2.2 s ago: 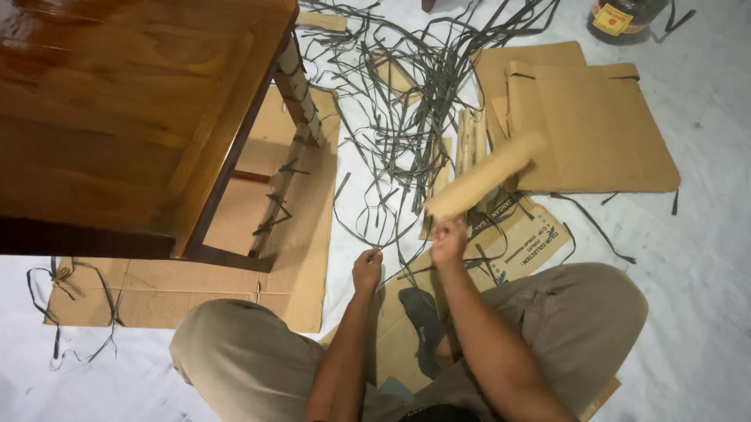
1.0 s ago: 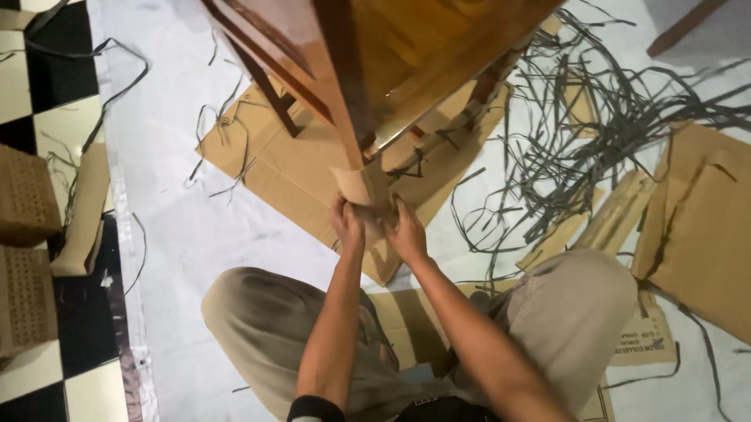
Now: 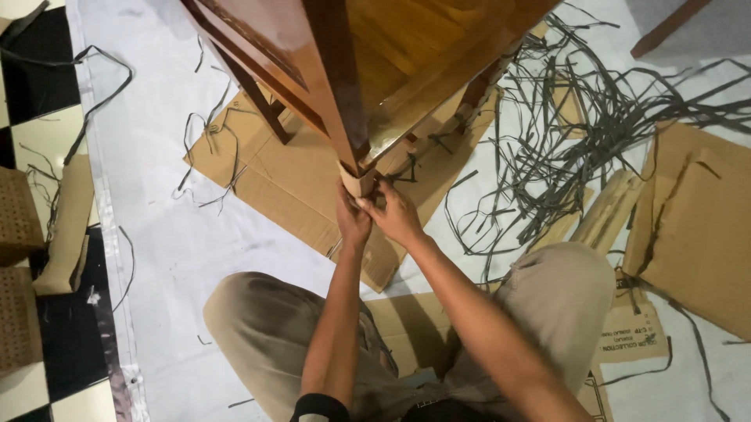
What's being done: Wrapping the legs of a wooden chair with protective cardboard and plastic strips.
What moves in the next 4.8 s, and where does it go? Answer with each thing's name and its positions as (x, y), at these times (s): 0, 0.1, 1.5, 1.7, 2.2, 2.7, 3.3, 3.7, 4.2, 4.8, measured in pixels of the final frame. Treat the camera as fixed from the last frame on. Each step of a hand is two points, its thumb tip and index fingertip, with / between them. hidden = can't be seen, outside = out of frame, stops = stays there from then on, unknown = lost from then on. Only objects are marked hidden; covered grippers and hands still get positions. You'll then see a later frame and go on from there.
folded brown cardboard strip: (359, 188) (361, 185) (358, 203) (358, 199) (360, 180) (355, 185) (363, 183) (363, 183) (363, 183) (358, 174)
black plastic strip: hidden hidden hidden hidden (455, 273) (473, 252) (472, 228) (426, 226) (423, 220) (408, 170)
left hand: (371, 202)/(349, 172) (372, 202)/(345, 174) (380, 215)/(335, 214) (378, 194)/(337, 181) (377, 188)/(337, 172) (372, 196)/(332, 179) (407, 224)/(399, 222) (425, 230)/(423, 222) (421, 241)/(419, 236) (381, 182)/(334, 158)
right hand: (358, 205)/(372, 185) (362, 204)/(376, 184) (421, 219)/(419, 210) (415, 217)/(422, 205) (473, 277)/(476, 278) (477, 231)/(474, 224) (479, 224)/(475, 218) (420, 258)/(418, 255) (426, 209)/(426, 211) (403, 176)/(402, 168)

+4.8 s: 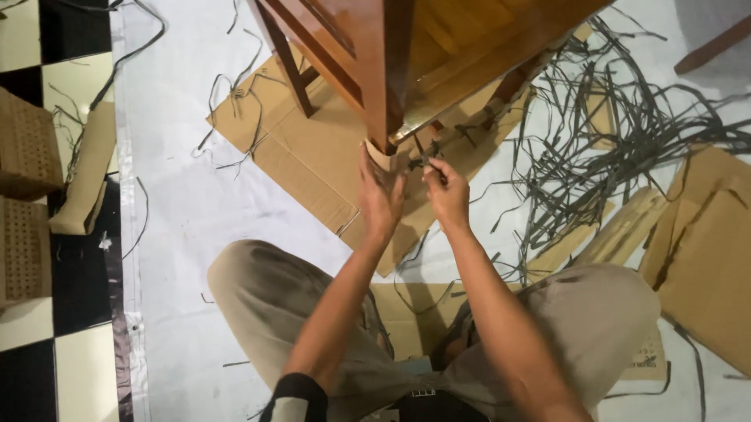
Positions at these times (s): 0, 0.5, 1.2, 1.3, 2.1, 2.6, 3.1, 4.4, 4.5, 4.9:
folded brown cardboard strip: (383, 164) (383, 151) stops
black plastic strip: (432, 166) (406, 153) (400, 156) (397, 155) (370, 160) (376, 156) (387, 159) (380, 173) (380, 172) (382, 166)
left hand: (405, 174)/(362, 145) (399, 172)/(371, 131) (396, 176)/(375, 134) (399, 178)/(377, 129) (375, 150)/(371, 148) (379, 153)/(375, 155) (385, 164)/(384, 165) (380, 173)/(378, 171) (376, 171)/(374, 173) (377, 162)/(378, 160)
right hand: (426, 172)/(426, 163) (385, 172)/(396, 158) (372, 168)/(391, 154) (369, 165)/(390, 154) (382, 159)/(400, 150) (381, 157)/(406, 151) (388, 160)/(394, 161) (386, 168)/(391, 161) (388, 167)/(392, 161) (387, 174)/(390, 166)

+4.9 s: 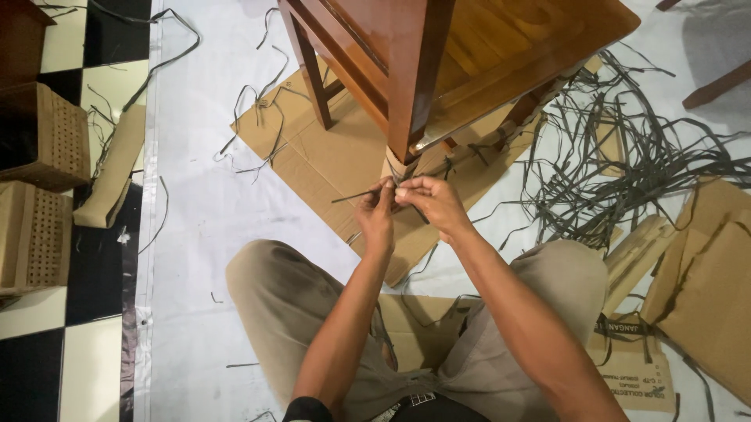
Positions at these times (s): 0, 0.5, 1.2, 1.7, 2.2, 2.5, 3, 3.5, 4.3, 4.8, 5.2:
black plastic strip: (392, 185) (396, 185) (398, 180) (402, 173) stops
left hand: (388, 182)/(388, 179) (392, 187)/(388, 184) (402, 196)/(394, 182) (398, 175)/(400, 181) (395, 175)/(395, 176) (405, 187)/(401, 175) (402, 194)/(394, 198) (405, 190)/(400, 196) (398, 172)/(397, 178) (391, 171)/(392, 178) (388, 169)/(390, 175)
right hand: (397, 193)/(400, 186) (405, 197)/(399, 187) (403, 189)/(400, 185) (407, 185)/(410, 177) (407, 184)/(403, 180) (406, 186)/(402, 180) (403, 187)/(404, 181) (406, 182)/(404, 176) (405, 172)/(412, 165) (411, 176)/(419, 165) (413, 181)/(412, 177)

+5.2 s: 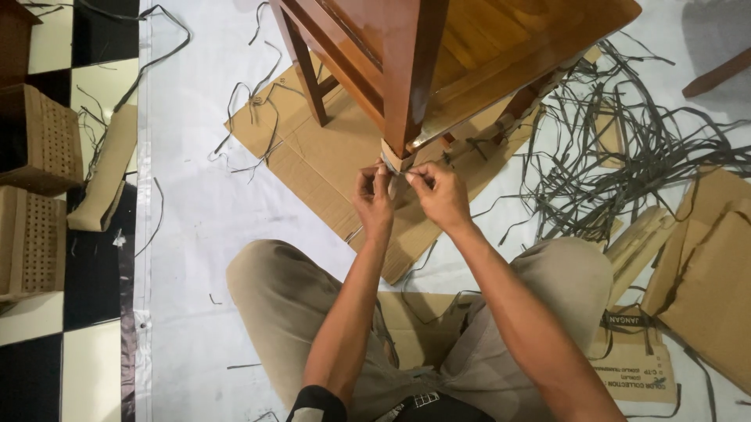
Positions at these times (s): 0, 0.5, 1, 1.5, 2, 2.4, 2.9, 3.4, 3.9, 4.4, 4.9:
left hand: (384, 167)/(386, 174) (386, 166)/(385, 172) (386, 169)/(386, 169) (395, 180)/(392, 183) (387, 177)/(392, 182) (391, 176)/(390, 167) (393, 176)/(394, 173) (391, 177)/(394, 175) (398, 177)/(392, 175) (394, 179)/(392, 176) (386, 175)/(386, 171)
right hand: (410, 180)/(409, 175) (412, 179)/(413, 176) (413, 178)/(414, 181) (397, 179)/(393, 169) (399, 186)/(394, 178) (400, 183)/(397, 180) (402, 179)/(402, 176) (404, 180)/(402, 176) (406, 186)/(399, 178) (406, 186)/(398, 179) (410, 186)/(408, 175)

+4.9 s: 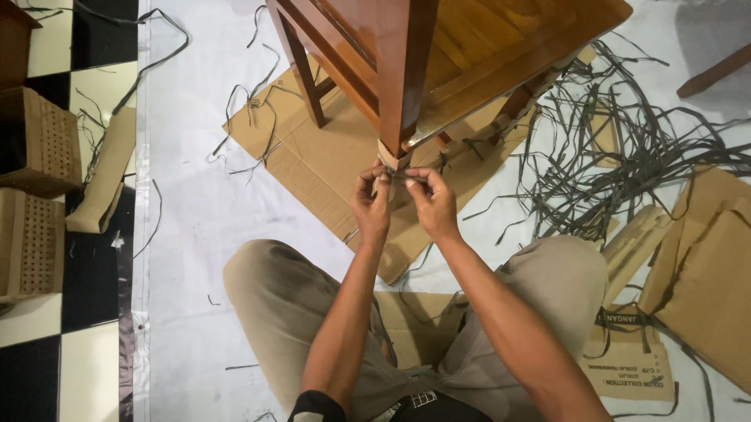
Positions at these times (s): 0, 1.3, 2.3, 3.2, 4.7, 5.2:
black plastic strip: (400, 291) (400, 291) (410, 300) (416, 284) (434, 212) (409, 178)
left hand: (386, 175)/(385, 171) (359, 173)/(365, 171) (423, 261)/(421, 253) (432, 254)/(424, 249) (366, 180)/(365, 181) (377, 151)/(388, 164)
right hand: (410, 185)/(407, 175) (444, 172)/(449, 165) (464, 269)/(464, 262) (442, 264)/(440, 258) (454, 187)/(452, 195) (407, 166)/(408, 165)

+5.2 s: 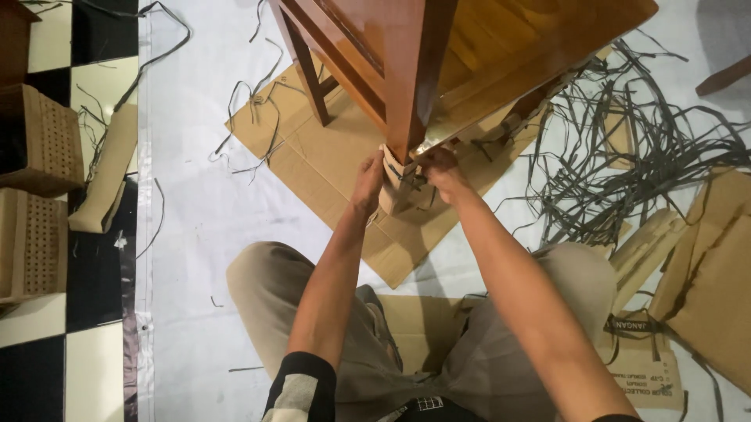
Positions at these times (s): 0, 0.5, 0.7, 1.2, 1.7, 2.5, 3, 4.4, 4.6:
black plastic strip: (418, 173) (381, 161) (384, 167) (415, 184) (410, 195) (406, 195) (402, 199) (399, 188) (400, 187)
left hand: (385, 146)/(396, 159) (376, 167)/(373, 159) (370, 176)/(368, 175) (398, 193)/(394, 190) (404, 191)/(401, 193) (407, 200)/(403, 202) (401, 205)/(400, 207) (405, 190)/(405, 194) (401, 187)/(399, 190)
right hand: (416, 160)/(416, 159) (427, 159)/(424, 160) (433, 169)/(434, 165) (421, 190)/(422, 183) (419, 190)/(421, 187) (409, 194)/(412, 190) (403, 197)/(407, 190) (407, 192)/(411, 187) (407, 194)/(412, 188)

